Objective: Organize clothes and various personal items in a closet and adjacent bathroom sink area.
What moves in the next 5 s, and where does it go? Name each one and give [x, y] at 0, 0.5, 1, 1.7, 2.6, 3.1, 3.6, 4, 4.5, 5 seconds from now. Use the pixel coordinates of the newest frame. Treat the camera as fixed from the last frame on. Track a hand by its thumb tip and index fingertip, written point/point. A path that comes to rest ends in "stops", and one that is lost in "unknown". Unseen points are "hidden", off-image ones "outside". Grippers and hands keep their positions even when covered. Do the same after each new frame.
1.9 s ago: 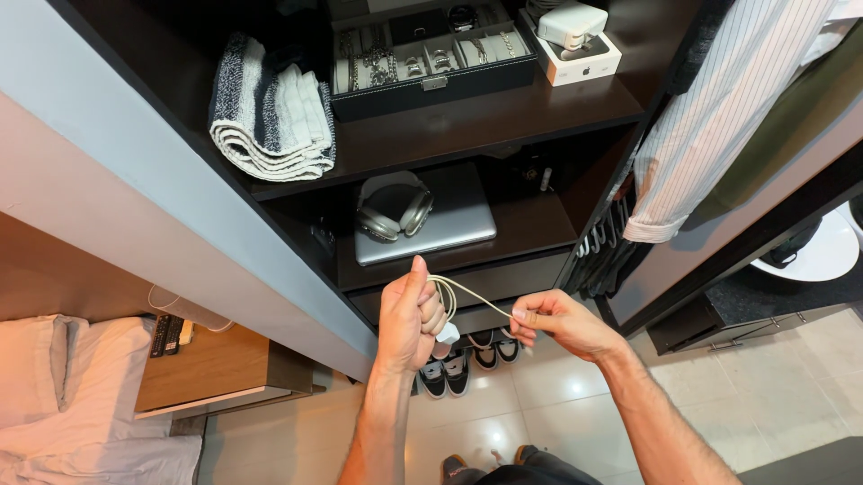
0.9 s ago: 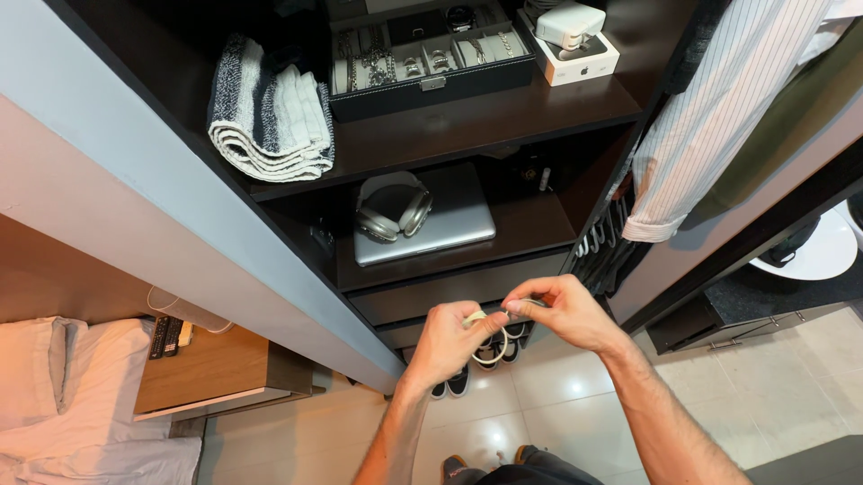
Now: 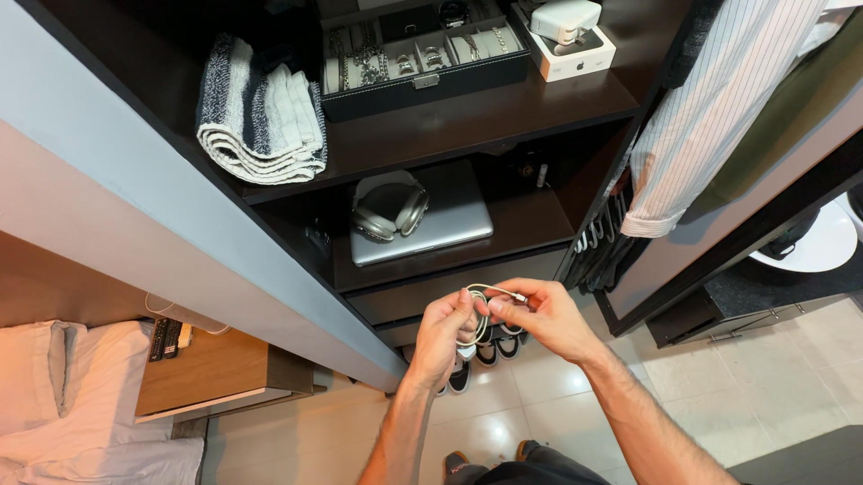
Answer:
white charging cable: [476, 318] [465, 311] [484, 321] [495, 305] [478, 310] [468, 303] [468, 311] [463, 309] [476, 308] [496, 306]
left hand: [464, 290]/[481, 315] [440, 283]/[463, 306] [456, 290]/[462, 325] [485, 305]/[502, 329] [458, 291]/[480, 323] [448, 289]/[469, 313] [444, 284]/[470, 306] [438, 279]/[469, 308] [454, 278]/[478, 318] [487, 285]/[491, 316]
right hand: [496, 307]/[487, 295] [484, 328]/[474, 295] [492, 304]/[480, 296] [499, 281]/[494, 290] [497, 298]/[498, 303] [497, 303]/[498, 311] [487, 318]/[484, 326] [487, 310]/[481, 328] [478, 317]/[475, 322] [490, 304]/[483, 307]

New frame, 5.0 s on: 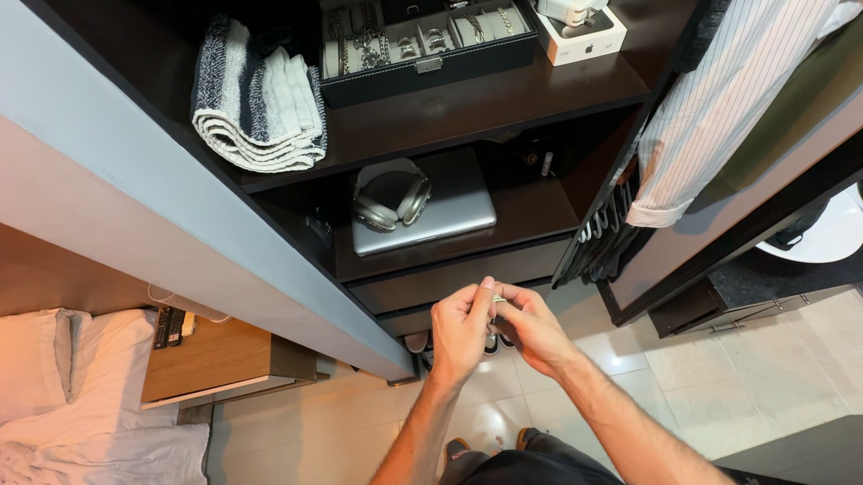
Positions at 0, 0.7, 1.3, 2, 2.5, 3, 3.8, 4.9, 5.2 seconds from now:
white charging cable: [496, 302] [493, 314] [484, 310] [468, 304] [467, 311] [467, 305] [493, 305] [480, 287] [499, 278]
left hand: [487, 281]/[491, 312] [486, 297]/[486, 302] [475, 286]/[480, 295] [481, 289]/[476, 289] [481, 294]/[476, 296] [469, 289]/[475, 289] [486, 297]/[490, 294] [456, 270]/[470, 260] [474, 263]/[485, 251]
right hand: [490, 300]/[483, 303] [503, 288]/[496, 292] [482, 315]/[476, 301] [494, 304]/[494, 293] [495, 311]/[496, 324] [491, 307]/[489, 310] [489, 302]/[489, 307] [485, 310]/[474, 303] [505, 299]/[494, 296]

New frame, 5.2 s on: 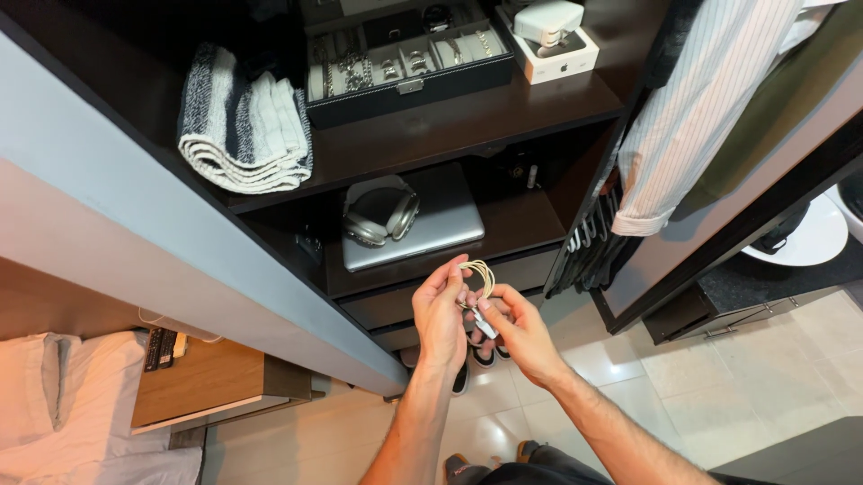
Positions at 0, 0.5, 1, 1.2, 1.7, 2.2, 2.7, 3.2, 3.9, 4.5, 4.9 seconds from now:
white charging cable: [479, 283] [512, 278] [545, 237] [556, 231] [562, 221] [584, 202] [536, 231] [477, 225] [457, 206] hidden hidden
cream zippered pouch: hidden hidden hidden hidden hidden hidden [478, 242] [450, 224] [451, 220] [441, 218] [450, 224]
left hand: [454, 268]/[465, 257] [489, 261]/[494, 253] [500, 201]/[503, 195] [493, 185]/[493, 181] [507, 146]/[512, 142] [473, 182]/[477, 175] [469, 263]/[478, 260] [476, 239]/[447, 230] [449, 241]/[440, 243] [452, 240]/[440, 244] [446, 229]/[441, 241]
right hand: [485, 302]/[475, 300] [526, 291]/[516, 285] [554, 249]/[548, 250] [565, 238]/[557, 244] [570, 228]/[562, 235] [594, 215]/[585, 215] [546, 238]/[535, 238] [489, 231]/[487, 234] [463, 210]/[473, 211] [467, 239]/[458, 221] [478, 219]/[487, 216]

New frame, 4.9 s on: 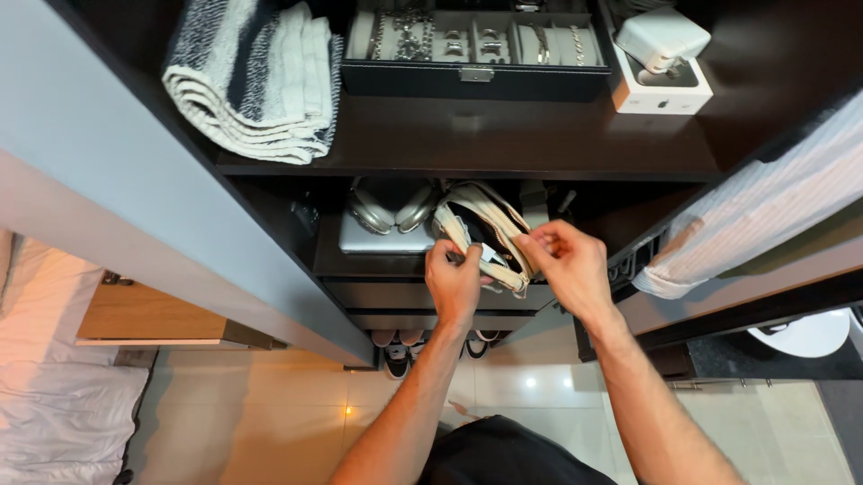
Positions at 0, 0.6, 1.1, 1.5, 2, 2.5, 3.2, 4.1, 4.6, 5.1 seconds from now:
cream zippered pouch: [483, 237] [498, 243] [498, 240] [495, 238] [495, 239] [505, 236] [499, 234] [507, 243] [497, 246] [506, 254]
left hand: [477, 241]/[467, 251] [477, 239]/[466, 259] [506, 303]/[530, 281] [517, 301]/[543, 284] [517, 301]/[546, 287] [541, 269]/[535, 266] [536, 291]/[549, 280] [503, 233]/[502, 226] [436, 208]/[422, 208] [472, 225]/[440, 213]
right hand: [519, 242]/[528, 239] [539, 298]/[563, 257] [539, 287]/[549, 264] [540, 288]/[551, 265] [541, 290]/[553, 265] [526, 292]/[546, 262] [540, 297]/[551, 265] [532, 284]/[548, 264] [536, 285]/[553, 266] [522, 297]/[580, 265]

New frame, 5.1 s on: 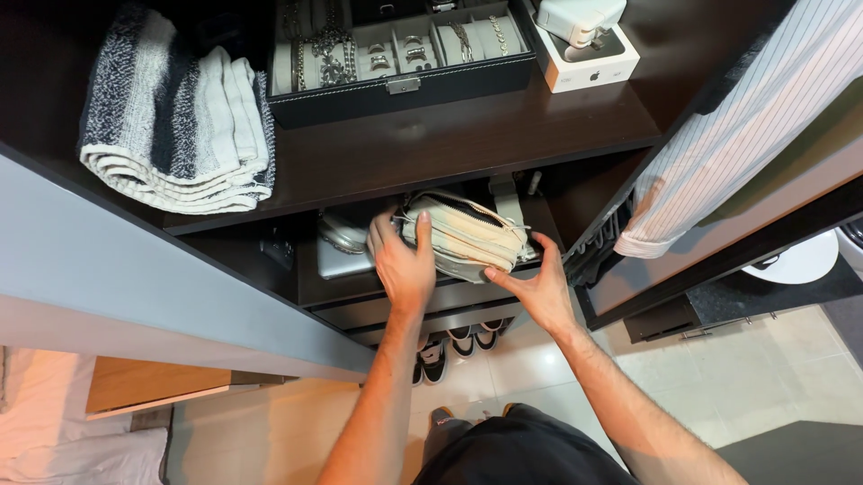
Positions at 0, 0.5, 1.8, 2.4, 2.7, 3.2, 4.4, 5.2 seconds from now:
cream zippered pouch: [465, 236] [474, 237] [503, 247] [545, 249] [544, 234] [538, 139] [552, 84] [511, 90]
left hand: [425, 214]/[394, 210] [436, 176]/[434, 169] [482, 263]/[459, 271] [526, 255]/[501, 232] [533, 241]/[513, 218] [521, 139]/[518, 129] [519, 62]/[511, 64] [474, 79]/[455, 66]
right hand: [489, 275]/[539, 233] [499, 272]/[546, 218] [544, 284]/[527, 222] [590, 259]/[571, 231] [570, 240]/[555, 208] [556, 119]/[541, 100] [541, 71]/[539, 47] [532, 98]/[543, 85]

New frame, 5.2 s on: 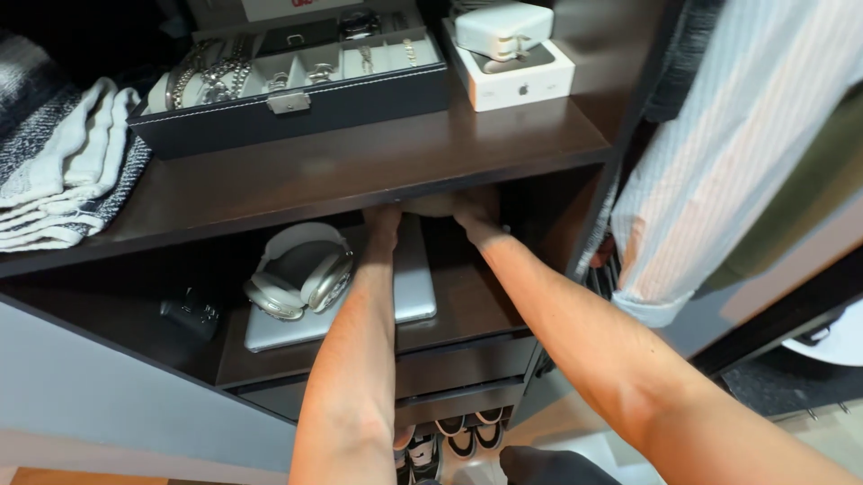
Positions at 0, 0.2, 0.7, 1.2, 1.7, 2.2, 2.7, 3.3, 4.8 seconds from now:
silver over-ear headphones: [301, 273] [301, 273] [301, 273] [301, 273] [301, 273] [294, 355] [291, 372] [309, 436] hidden
left hand: [399, 192]/[382, 178] [401, 185]/[388, 176] [415, 197]/[408, 187] [425, 213]/[392, 185] [423, 248]/[405, 248] [251, 361]/[227, 361] [278, 362]/[269, 348] [331, 480]/[291, 399] unknown
right hand: [443, 218]/[460, 205] [456, 219]/[469, 207] [468, 223]/[470, 210] [463, 183]/[474, 170] [433, 237]/[447, 214] [358, 325]/[361, 333] [325, 350]/[334, 344] [391, 389]/[374, 362] unknown

